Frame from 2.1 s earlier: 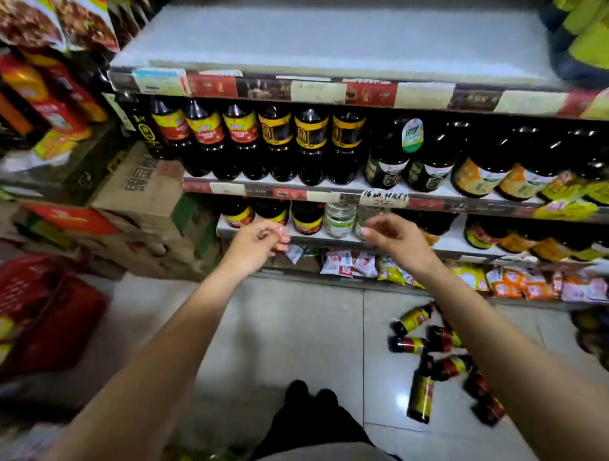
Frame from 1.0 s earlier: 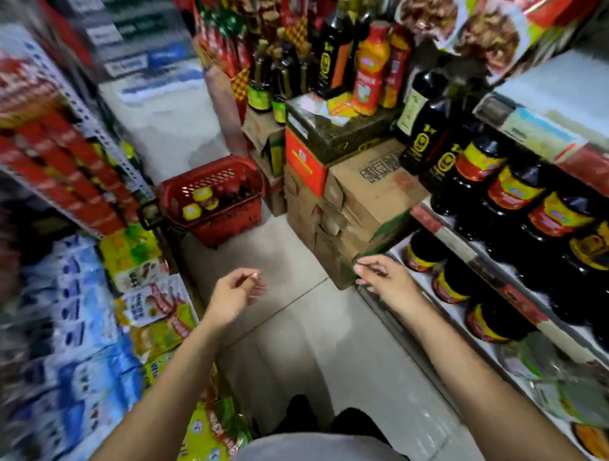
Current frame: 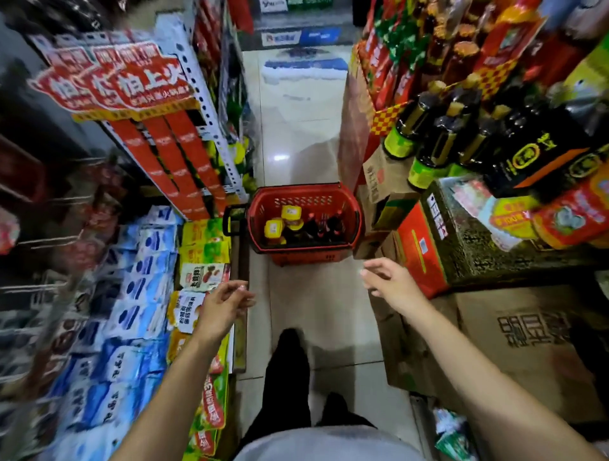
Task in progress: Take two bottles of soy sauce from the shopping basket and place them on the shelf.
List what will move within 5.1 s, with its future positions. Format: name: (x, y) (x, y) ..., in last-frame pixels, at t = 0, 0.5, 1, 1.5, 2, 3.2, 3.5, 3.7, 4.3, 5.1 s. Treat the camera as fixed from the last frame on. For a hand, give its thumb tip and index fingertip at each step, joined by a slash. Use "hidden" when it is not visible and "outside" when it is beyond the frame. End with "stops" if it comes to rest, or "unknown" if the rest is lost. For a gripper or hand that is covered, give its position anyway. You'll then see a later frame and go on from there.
black-capped soy sauce bottle with yellow label: hidden (320, 238) (320, 238) (320, 238) (318, 238) (317, 204) (317, 177) (321, 157) (354, 116) (394, 194)
black-capped soy sauce bottle with yellow label: hidden (336, 236) (336, 236) (336, 236) (337, 235) (340, 209) (342, 174) (345, 160) (390, 123) (396, 237)
left hand: (244, 286)/(249, 283) (246, 195)/(250, 196) (281, 169)/(282, 169) (309, 204)/(306, 203) (322, 235)/(318, 227) (325, 195)/(322, 193) (325, 167)/(324, 160) (330, 143)/(329, 137) (374, 85)/(371, 85) (433, 176)/(427, 172)
right hand: (360, 271)/(361, 268) (340, 201)/(341, 201) (341, 179)/(342, 183) (341, 205)/(346, 209) (333, 229)/(343, 228) (337, 199)/(345, 199) (341, 153)/(347, 163) (345, 135)/(348, 144) (397, 87)/(399, 93) (441, 205)/(434, 208)

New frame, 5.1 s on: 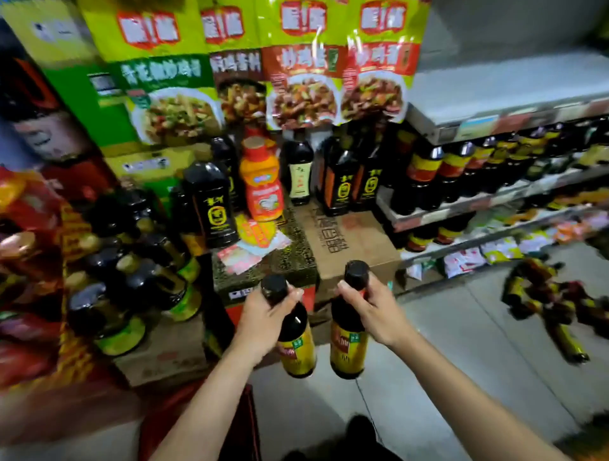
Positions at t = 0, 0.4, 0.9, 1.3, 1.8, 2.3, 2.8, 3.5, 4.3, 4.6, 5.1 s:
black-capped soy sauce bottle with yellow label: (290, 331) (431, 311) (608, 288) outside outside outside outside (552, 37) (513, 46) (472, 61) (475, 59)
black-capped soy sauce bottle with yellow label: (350, 325) (511, 329) outside outside outside outside outside outside (590, 27) (564, 37) (557, 39)
left hand: (297, 289)/(297, 295) (455, 278)/(451, 286) outside outside outside outside outside outside (576, 22)/(512, 15) (501, 100)/(478, 69) (507, 95)/(485, 72)
right hand: (335, 283)/(340, 289) (496, 277)/(486, 290) outside outside outside outside outside (602, 7)/(594, 4) (567, 25)/outside (543, 82)/(543, 51) (535, 86)/(539, 56)

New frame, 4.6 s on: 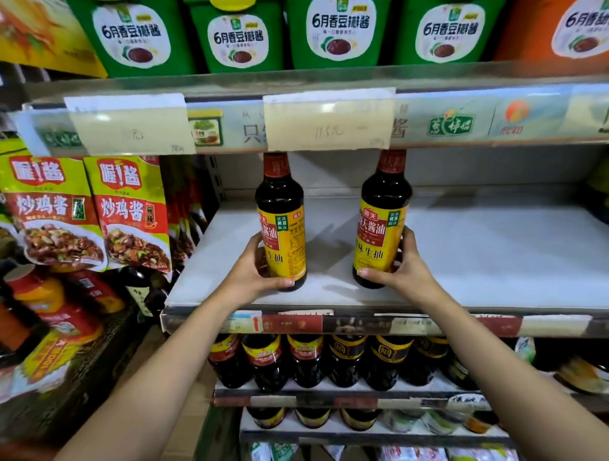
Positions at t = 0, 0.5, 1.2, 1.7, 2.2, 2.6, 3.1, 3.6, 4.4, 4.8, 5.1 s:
black-capped soy sauce bottle with yellow label: (281, 222) (280, 222) (277, 222) (280, 222) (274, 217) (262, 199) (247, 175) (246, 167) (247, 162) (247, 162) (248, 171)
black-capped soy sauce bottle with yellow label: (382, 219) (378, 218) (374, 219) (371, 220) (362, 215) (328, 197) (310, 173) (301, 166) (299, 159) (296, 159) (297, 170)
left hand: (289, 287)/(275, 236) (301, 281)/(279, 243) (292, 284)/(272, 241) (302, 279)/(275, 240) (289, 275)/(271, 237) (276, 257)/(259, 224) (261, 228)/(249, 202) (258, 216)/(248, 194) (258, 208)/(244, 190) (257, 207)/(240, 190) (251, 223)/(245, 217)
right hand: (359, 274)/(384, 224) (357, 275)/(384, 229) (350, 276)/(385, 223) (357, 279)/(376, 226) (344, 274)/(368, 225) (316, 252)/(336, 211) (299, 227)/(319, 193) (292, 214)/(311, 183) (288, 207)/(307, 183) (286, 209)/(306, 185) (295, 227)/(306, 205)

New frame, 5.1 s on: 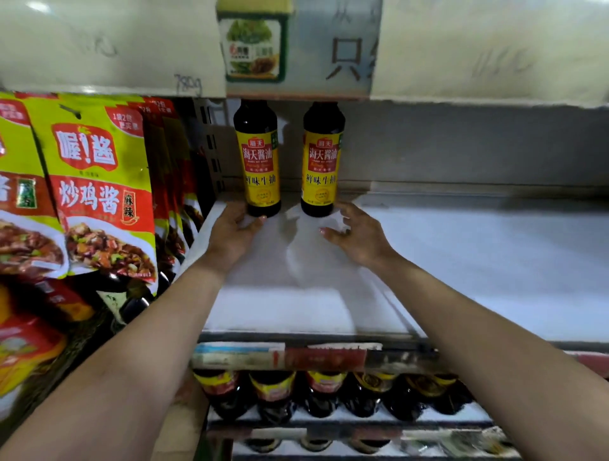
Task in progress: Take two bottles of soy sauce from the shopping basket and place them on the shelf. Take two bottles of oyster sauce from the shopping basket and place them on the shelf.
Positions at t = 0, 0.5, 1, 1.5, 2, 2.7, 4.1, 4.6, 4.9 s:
left hand: (261, 220)/(251, 212) (255, 297)/(262, 300) outside unknown
right hand: (319, 227)/(331, 200) (336, 296)/(335, 269) outside outside outside outside outside outside outside

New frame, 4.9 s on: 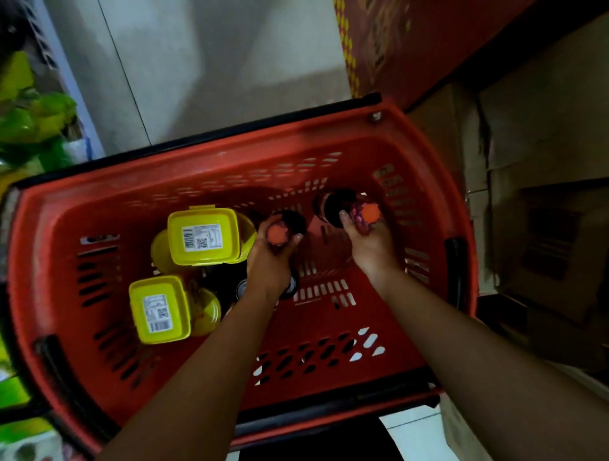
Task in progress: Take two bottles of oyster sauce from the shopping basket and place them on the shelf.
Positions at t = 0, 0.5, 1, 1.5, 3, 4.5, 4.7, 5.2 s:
orange-capped dark sauce bottle with maroon label: (285, 229) (294, 239) (261, 292) hidden hidden hidden hidden hidden
orange-capped dark sauce bottle with maroon label: (347, 210) (358, 228) (414, 238) hidden hidden hidden hidden hidden
left hand: (298, 236)/(283, 218) (310, 255)/(298, 224) (301, 323)/(269, 245) unknown
right hand: (341, 212)/(349, 208) (352, 234)/(361, 220) (416, 252)/(424, 215) unknown

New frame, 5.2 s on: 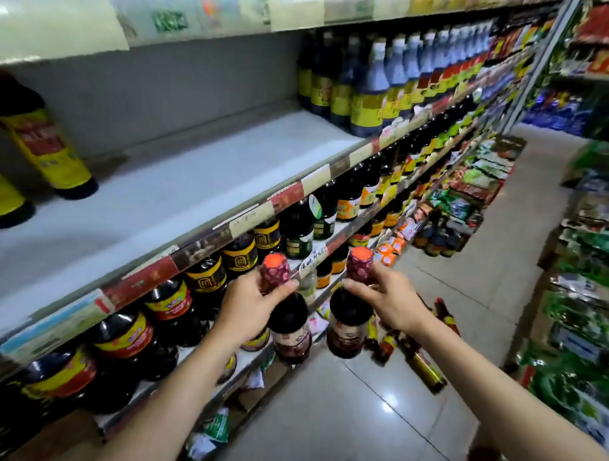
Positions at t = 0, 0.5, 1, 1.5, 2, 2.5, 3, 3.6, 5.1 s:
orange-capped dark sauce bottle with maroon label: (286, 314) (245, 171) (181, 122) (166, 147) (168, 152) (163, 161) (162, 161) (162, 159) (134, 140)
orange-capped dark sauce bottle with maroon label: (351, 307) (313, 168) (237, 122) (221, 137) (220, 138) (218, 144) (217, 146) (217, 143) (180, 130)
left hand: (294, 280)/(290, 282) (260, 136)/(245, 133) (201, 94)/(182, 87) (164, 98)/(145, 89) (155, 92)/(148, 90) (198, 201)/(149, 168) (197, 203)/(161, 176) (206, 200)/(162, 174) (168, 171)/(129, 150)
right hand: (342, 279)/(353, 280) (296, 149)/(305, 147) (219, 106)/(225, 100) (198, 99)/(211, 109) (190, 102)/(198, 98) (238, 187)/(223, 146) (230, 194)/(222, 155) (232, 197)/(223, 144) (193, 171)/(185, 133)

